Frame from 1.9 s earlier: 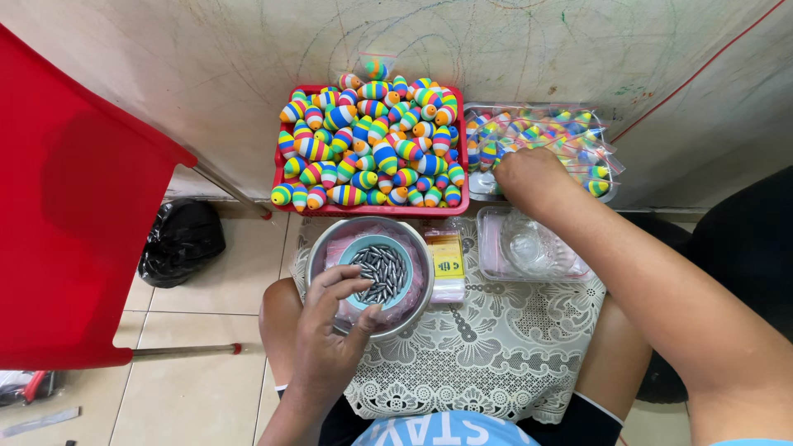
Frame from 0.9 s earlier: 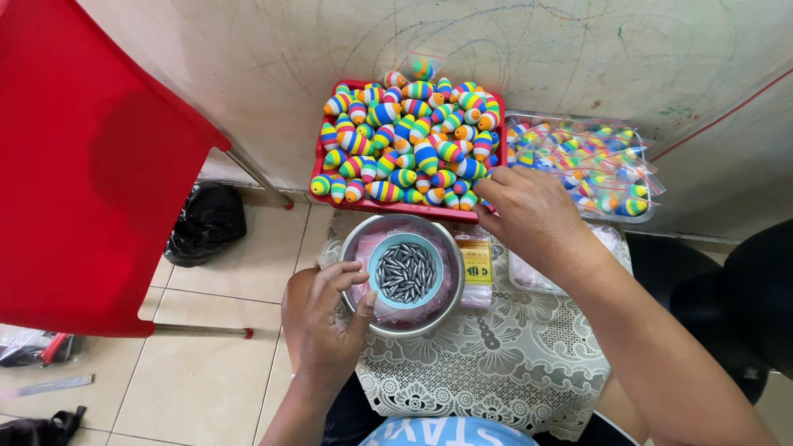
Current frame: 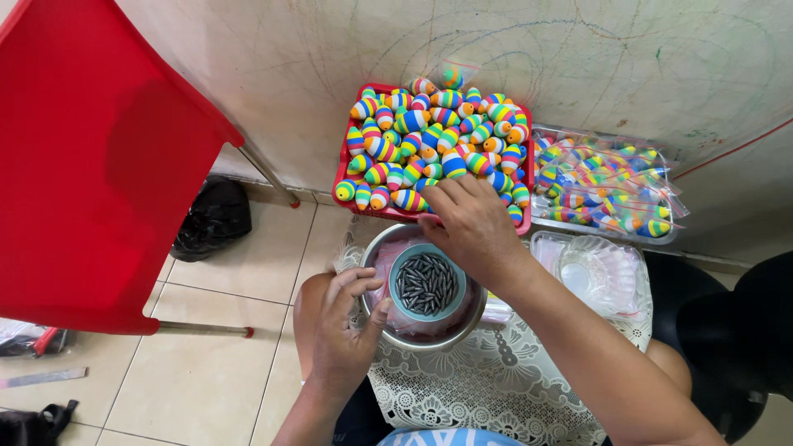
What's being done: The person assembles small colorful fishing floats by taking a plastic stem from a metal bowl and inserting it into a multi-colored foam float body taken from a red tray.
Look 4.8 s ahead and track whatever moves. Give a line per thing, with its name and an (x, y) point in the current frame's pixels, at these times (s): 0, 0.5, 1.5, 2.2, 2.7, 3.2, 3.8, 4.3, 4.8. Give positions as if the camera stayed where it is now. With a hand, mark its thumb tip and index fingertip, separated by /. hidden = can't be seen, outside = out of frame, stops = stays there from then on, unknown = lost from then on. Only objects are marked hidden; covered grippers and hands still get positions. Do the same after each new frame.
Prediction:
large rainbow-striped foam float: hidden hidden hidden (470, 232) (424, 273) (438, 276) stops
left hand: (385, 303)/(380, 285) (388, 297)/(383, 280) (379, 291)/(374, 275) (395, 302)/(389, 283) (383, 297)/(378, 287) (384, 304)/(374, 286) (384, 299)/(376, 282) (384, 287)/(378, 286) (374, 276)/(374, 267)
right hand: (421, 216)/(429, 204) (414, 169)/(422, 162) (385, 126)/(373, 96) (459, 250)/(461, 218) (432, 290)/(422, 261) (447, 315)/(445, 295) (448, 323)/(449, 306) stops

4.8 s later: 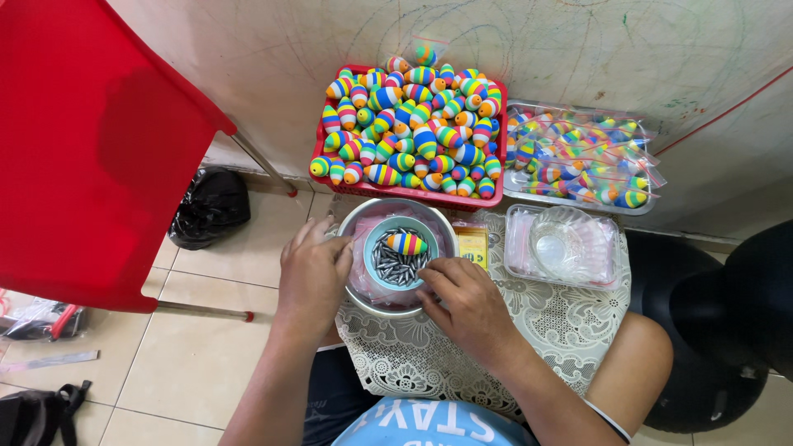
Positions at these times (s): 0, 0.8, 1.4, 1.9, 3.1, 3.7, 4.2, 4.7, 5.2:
small clear zip bag: hidden (428, 299) (428, 303) (434, 295) (437, 319) (436, 304) (438, 321) (430, 321) (427, 320)
left hand: (349, 248)/(350, 241) (428, 305)/(426, 304) (425, 291)/(431, 283) (447, 325)/(437, 264) (463, 329)/(462, 293) (421, 303)/(415, 305) (456, 327)/(449, 297) (450, 323)/(442, 295) (448, 320)/(442, 299)
right hand: (418, 291)/(419, 275) (426, 307)/(430, 279) (448, 294)/(441, 287) (451, 289)/(457, 306) (454, 325)/(448, 313) (466, 322)/(456, 310) (448, 339)/(436, 325) (441, 338)/(432, 314) (441, 335)/(427, 314)

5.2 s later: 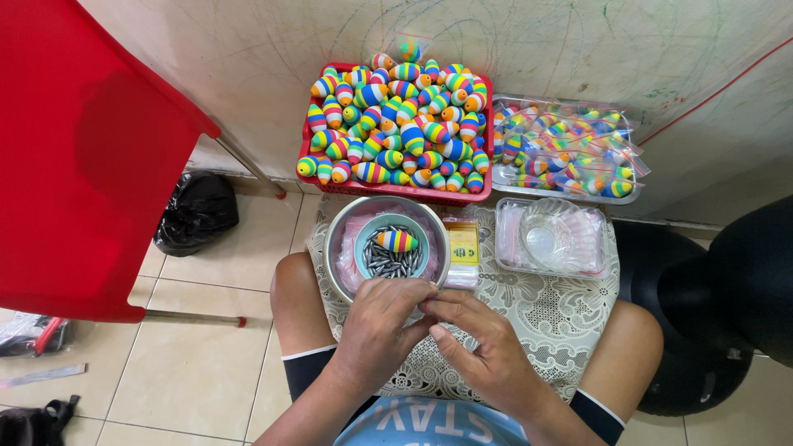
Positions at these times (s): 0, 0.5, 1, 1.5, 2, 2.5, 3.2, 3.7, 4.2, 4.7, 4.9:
large rainbow-striped foam float: (396, 240) (396, 240) (389, 239) (391, 236) (442, 257) (443, 267) (435, 277) (424, 290) (411, 282) stops
small clear zip bag: (419, 315) (385, 299) (351, 279) (353, 276) (404, 280) (413, 285) (417, 291) (422, 292) (416, 281) stops
left hand: (439, 314)/(433, 293) (409, 300)/(401, 274) (371, 288)/(354, 257) (376, 286)/(361, 253) (427, 293)/(410, 253) (440, 296)/(424, 258) (443, 296)/(432, 261) (441, 298)/(437, 267) (440, 302)/(393, 228) (436, 290)/(423, 253) (436, 292)/(426, 270)
right hand: (433, 329)/(419, 308) (458, 298)/(447, 285) (392, 252)/(388, 230) (391, 248)/(384, 227) (448, 270)/(463, 244) (445, 284)/(465, 259) (432, 294)/(455, 267) (425, 294)/(436, 282) (441, 294)/(437, 293) stops

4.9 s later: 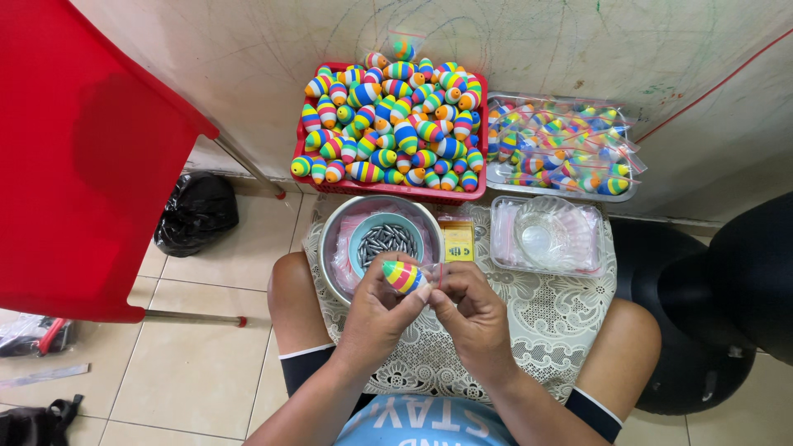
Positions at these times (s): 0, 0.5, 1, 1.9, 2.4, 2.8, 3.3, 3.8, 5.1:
large rainbow-striped foam float: (404, 276) (407, 279) (414, 282) (411, 289) (411, 291) (411, 294) (413, 294) (410, 290) (404, 287)
small clear zip bag: (411, 276) (412, 279) (419, 281) (416, 288) (416, 289) (416, 291) (418, 291) (416, 288) (416, 285)
left hand: (429, 291)/(419, 268) (429, 283)/(431, 265) (432, 278)/(432, 276) (439, 287)/(435, 281) (441, 288)/(434, 286) (440, 292)/(433, 291) (441, 293)/(435, 292) (439, 288)/(432, 287) (420, 276)/(420, 276)
right hand: (434, 294)/(432, 293) (435, 296)/(435, 293) (441, 296)/(445, 289) (433, 292)/(434, 294) (438, 294)/(437, 295) (438, 296)/(440, 301) (438, 297)/(440, 300) (442, 299)/(444, 305) (433, 306)/(436, 313)

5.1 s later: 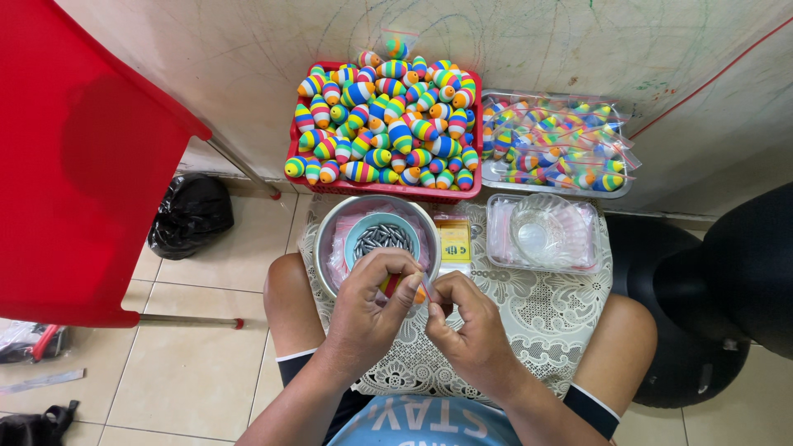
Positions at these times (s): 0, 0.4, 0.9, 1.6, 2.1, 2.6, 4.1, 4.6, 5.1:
large rainbow-striped foam float: (400, 289) (409, 290) (507, 208) hidden hidden hidden hidden hidden hidden
small clear zip bag: (411, 286) (415, 289) (513, 208) hidden hidden hidden hidden hidden hidden
left hand: (416, 277)/(415, 277) (426, 284)/(426, 283) (413, 281)/(408, 252) (406, 275)/(409, 255) (406, 276)/(408, 258) (408, 277)/(409, 259) (380, 259)/(379, 242) (383, 256)/(382, 239) (360, 254)/(357, 237)
right hand: (430, 307)/(433, 313) (434, 304)/(423, 285) (530, 216)/(523, 203) (500, 150)/(501, 145) (509, 144)/(515, 148) (516, 145)/(520, 149) (671, 289)/(648, 293) unknown

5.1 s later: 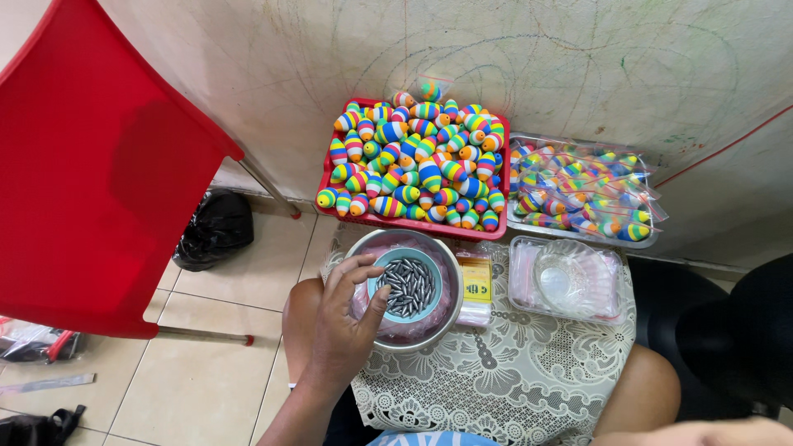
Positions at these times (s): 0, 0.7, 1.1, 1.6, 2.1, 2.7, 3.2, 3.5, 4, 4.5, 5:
left hand: (385, 291)/(383, 274) (382, 289)/(385, 284) (384, 288)/(387, 284) (384, 287)/(385, 281) (387, 290)/(389, 284) (382, 286)/(383, 281) (371, 280)/(372, 273) (356, 282)/(357, 277) (393, 307)/(382, 288) (428, 329)/(391, 250) (421, 323)/(385, 248)
right hand: (729, 411)/outside (512, 285)/(506, 278) (492, 267)/(484, 262) (470, 168)/(471, 157) (444, 127)/(424, 109) (434, 118)/(409, 101) (431, 166)/(421, 161) (413, 272)/(413, 265) (452, 290)/(451, 284) (444, 303)/(440, 280) (446, 298)/(438, 266)

